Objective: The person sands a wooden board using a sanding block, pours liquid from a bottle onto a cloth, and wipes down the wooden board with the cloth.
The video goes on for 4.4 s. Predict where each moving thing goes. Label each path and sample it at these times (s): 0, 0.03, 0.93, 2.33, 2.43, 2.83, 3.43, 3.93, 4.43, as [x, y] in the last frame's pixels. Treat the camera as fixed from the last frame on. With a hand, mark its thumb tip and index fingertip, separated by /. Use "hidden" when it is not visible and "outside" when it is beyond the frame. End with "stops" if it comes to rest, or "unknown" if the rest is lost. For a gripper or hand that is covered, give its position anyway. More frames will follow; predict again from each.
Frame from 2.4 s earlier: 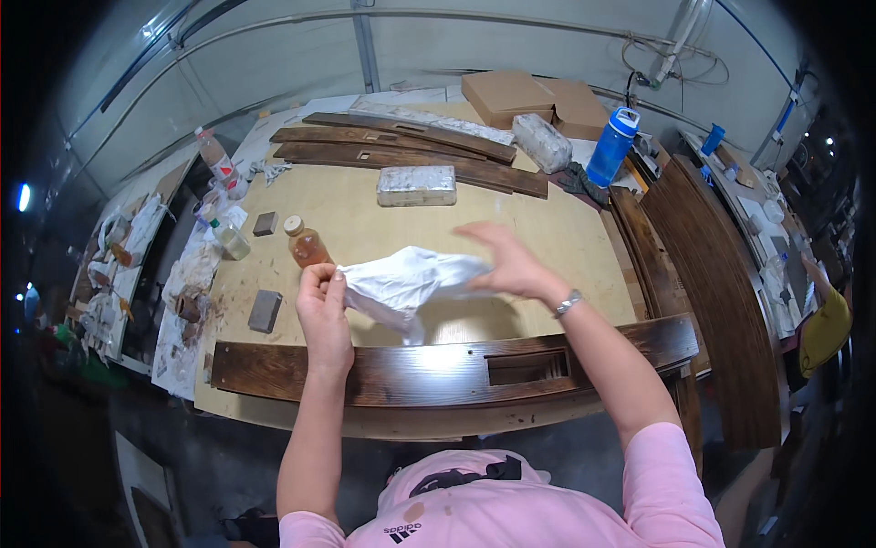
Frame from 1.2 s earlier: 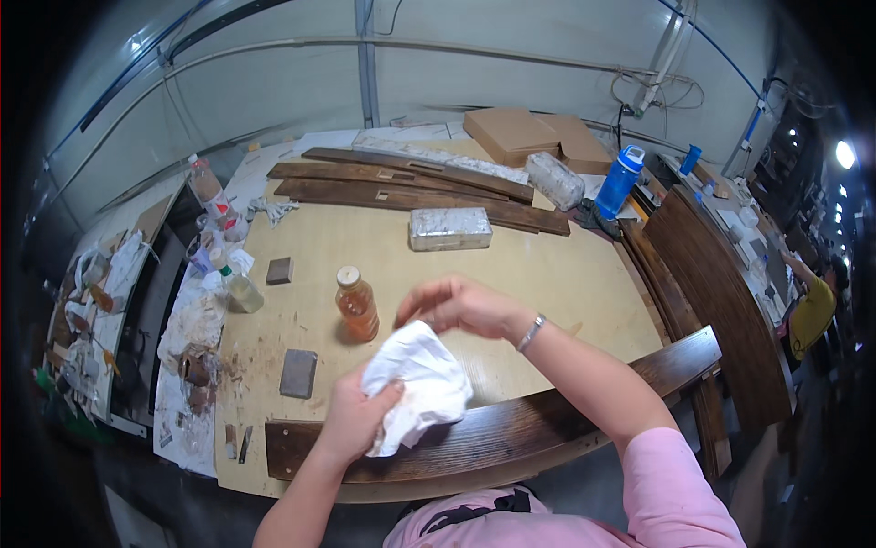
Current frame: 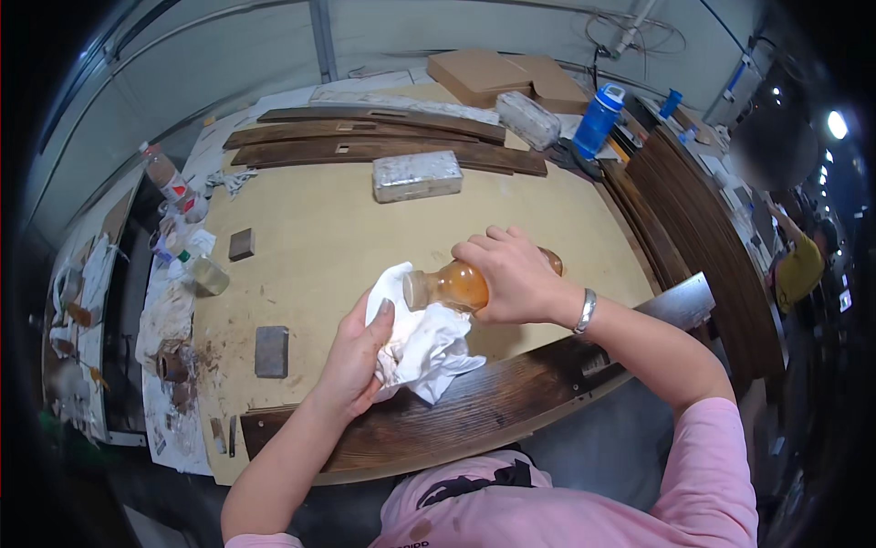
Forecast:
white cloth: [422, 342] [428, 343] [355, 368] [667, 286] [679, 277] [677, 280] [676, 285] [683, 282] [664, 297]
bottle of amber liquid: [472, 284] [474, 285] [376, 242] [360, 258] stops
left hand: [393, 308]/[401, 281] [394, 305]/[405, 282] [303, 339]/[332, 327] [672, 340]/[688, 302] [681, 331]/[698, 292] [680, 326]/[696, 288] [682, 310]/[688, 304] [686, 307]/[692, 300] [663, 342]/[675, 325]
right hand: [480, 304]/[463, 262] [483, 303]/[466, 263] [385, 272]/[382, 220] [702, 277]/[682, 275] [707, 278]/[685, 275] [709, 280]/[683, 277] [704, 281]/[686, 279] stops

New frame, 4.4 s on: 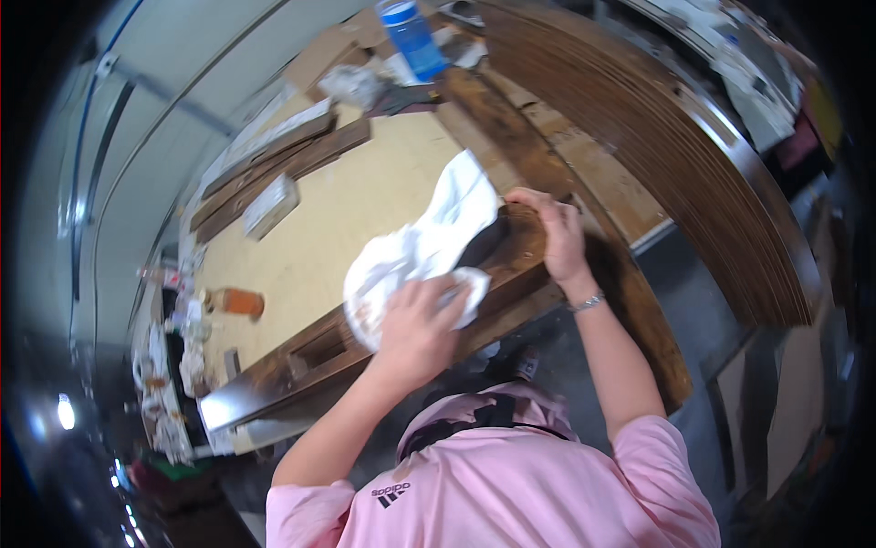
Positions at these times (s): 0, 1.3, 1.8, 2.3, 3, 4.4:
white cloth: [418, 260] [249, 414] [240, 417] [231, 421] [212, 426] [216, 444]
left hand: [438, 322]/[458, 293] [271, 410]/[261, 391] [253, 405]/[244, 388] [234, 404]/[222, 391] [212, 417]/[206, 407] [204, 433]/[200, 429]
right hand: [537, 197]/[510, 197] [560, 188]/[551, 173] [352, 386]/[306, 329] [360, 383]/[313, 333] [358, 383]/[310, 348] [359, 380]/[310, 349]

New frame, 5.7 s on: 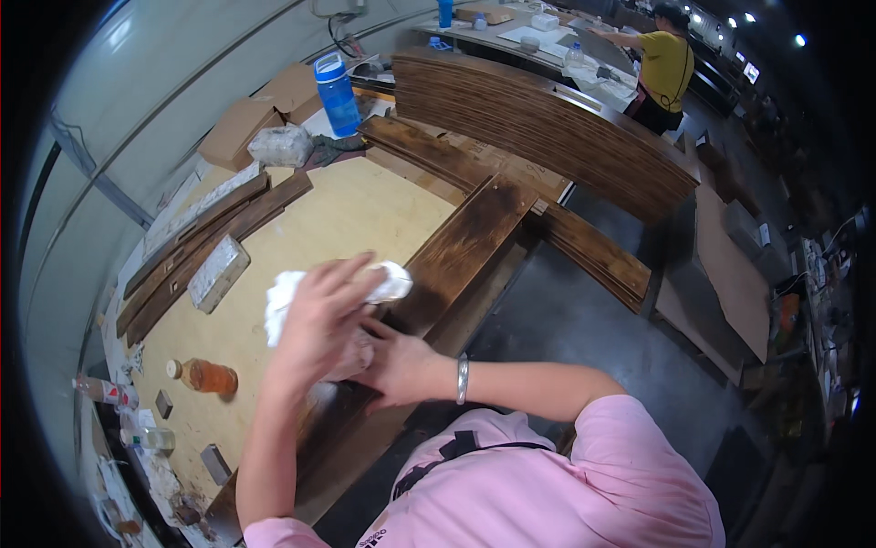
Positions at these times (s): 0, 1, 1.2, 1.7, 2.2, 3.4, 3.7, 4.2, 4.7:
white cloth: [322, 295] [185, 418] [234, 547] outside outside outside outside outside outside
dark wooden board with rectangular slot: [342, 384] [348, 382] [316, 372] [321, 375] [343, 376] [369, 358] stops
small thin sanding block: hidden hidden hidden outside outside outside outside [204, 517] [199, 507]
left hand: [356, 312]/[376, 277] [121, 426]/[121, 407] outside outside outside outside outside outside/[244, 534] [299, 541]/[257, 524]
right hand: [373, 414]/[337, 365] [357, 391]/[345, 367] [318, 364]/[323, 345] [326, 367]/[319, 343] [375, 383]/[322, 353] [365, 404]/[315, 366] [328, 442]/[280, 402] [220, 529]/[209, 524] [208, 503]/[204, 506]

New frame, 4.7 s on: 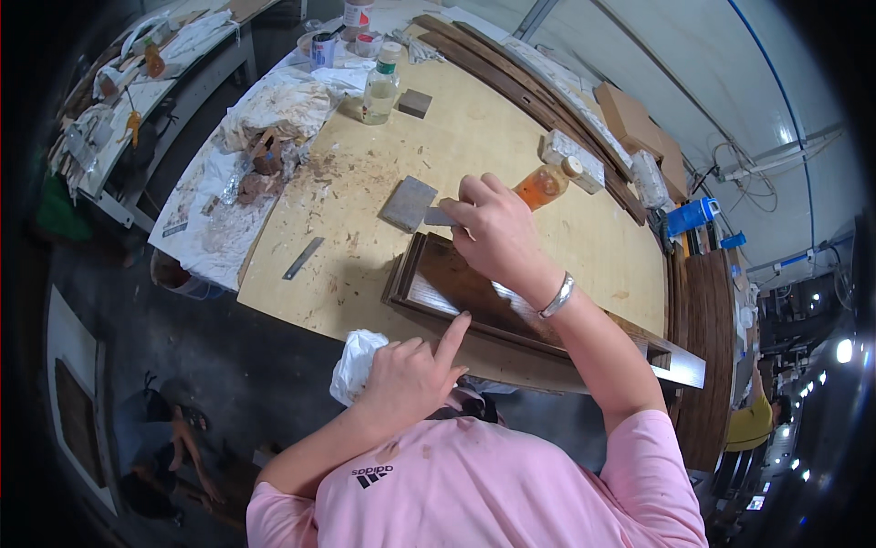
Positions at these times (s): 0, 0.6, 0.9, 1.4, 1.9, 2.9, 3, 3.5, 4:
white cloth: [356, 364] [357, 359] [363, 354] [456, 314] [456, 284] [367, 224] [363, 217] [405, 217] [413, 213]
dark wooden board with rectangular slot: [582, 326] [582, 326] [582, 326] [582, 326] [582, 326] [582, 326] [582, 326] [582, 326] [570, 359]
small thin sanding block: [442, 216] [450, 238] [436, 236] [537, 267] [584, 297] [692, 348] [676, 346] [692, 370] [691, 402]
left hand: [459, 377]/[461, 318] [453, 365]/[462, 313] [445, 362]/[456, 319] [469, 303]/[489, 258] [488, 321]/[513, 273] [394, 212]/[378, 192] [383, 210]/[367, 192] [422, 222]/[402, 207] [430, 224]/[407, 207]
right hand: [460, 236]/[444, 224] [454, 248]/[455, 237] [448, 253]/[458, 253] [542, 281]/[548, 278] [591, 302]/[591, 311] [692, 349]/[691, 352] [679, 348]/[679, 350] [693, 372]/[693, 366] [693, 401]/[697, 394]

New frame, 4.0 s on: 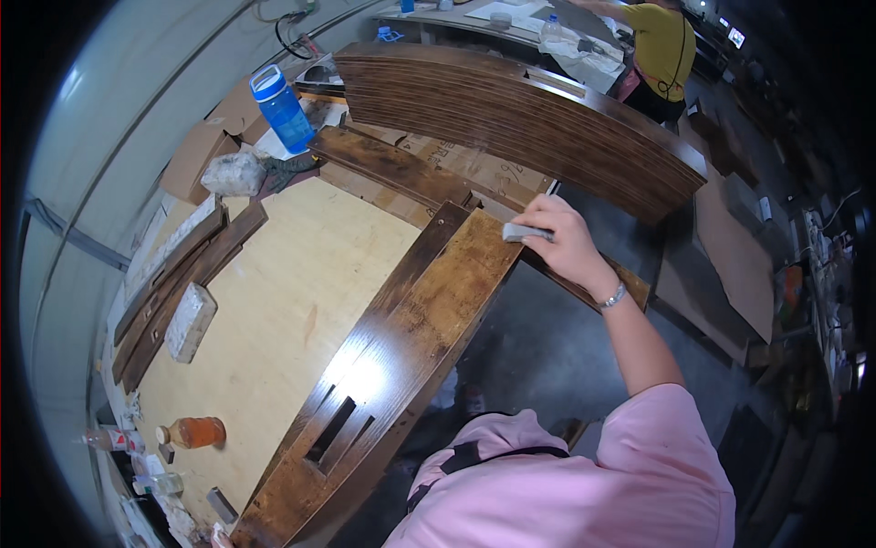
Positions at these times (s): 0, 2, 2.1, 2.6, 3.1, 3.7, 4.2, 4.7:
white cloth: [219, 533] [226, 533] [243, 540] [238, 538] [239, 538] [228, 542] stops
dark wooden board with rectangular slot: [376, 404] [334, 396] [336, 393] stops
small thin sanding block: [526, 233] [375, 409] [356, 442] outside outside [300, 499] [374, 382] [462, 243]
left hand: [223, 529]/[218, 525] [220, 532]/[216, 529] [236, 528]/[237, 522] [244, 536]/[241, 519] [241, 532]/[238, 517] [246, 534]/[229, 519] [251, 525]/[233, 509] [252, 528]/[236, 515]
right hand: [523, 230]/[515, 214] [374, 410]/[369, 396] [356, 444]/[345, 435] outside outside [303, 499]/[302, 495] [369, 384]/[374, 375] [455, 245]/[465, 241]

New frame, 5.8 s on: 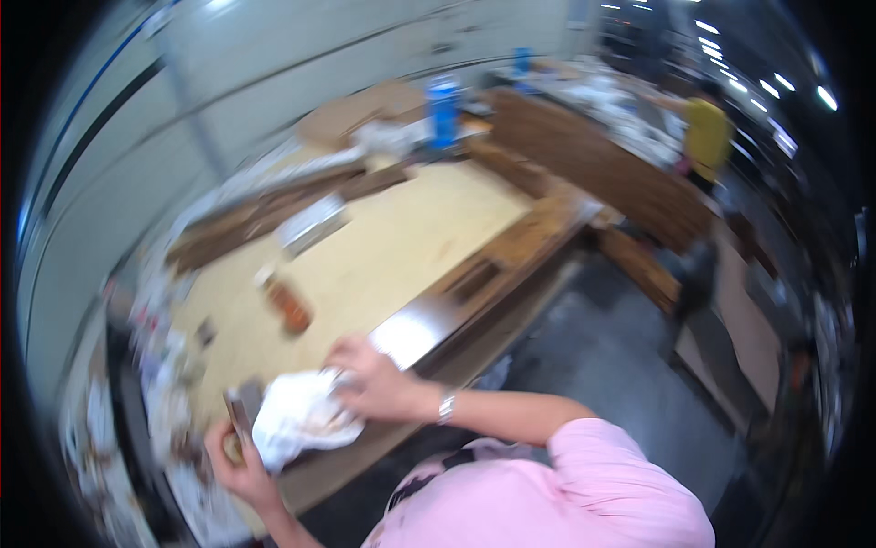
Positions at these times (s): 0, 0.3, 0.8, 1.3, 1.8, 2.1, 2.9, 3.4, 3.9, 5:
white cloth: [304, 415] [307, 410] [267, 433] [339, 383] [364, 367] [479, 292] [345, 392] [432, 339] [438, 336] [491, 239]
small thin sanding block: [239, 418] [212, 471] hidden hidden hidden hidden hidden hidden [235, 471] hidden
thin metal blade: [250, 482] [250, 482] [250, 482] [250, 482] [250, 482] [250, 482] [250, 482] [250, 482] [251, 473] [432, 318]
left hand: [246, 441]/[229, 426] [220, 481]/[208, 477] [212, 454]/[200, 447] [278, 397]/[274, 381] [283, 402]/[280, 395] [280, 402]/[277, 393] [367, 409]/[328, 349] [229, 461]/[221, 454] [256, 484]/[251, 483] [405, 334]/[425, 316]
right hand: [343, 392]/[330, 368] [357, 395]/[343, 370] [313, 450]/[287, 431] [358, 418]/[332, 396] [383, 393]/[365, 369] [494, 324]/[483, 304] [349, 376]/[351, 350] [434, 334]/[425, 320] [437, 331]/[430, 315] [478, 236]/[480, 230]

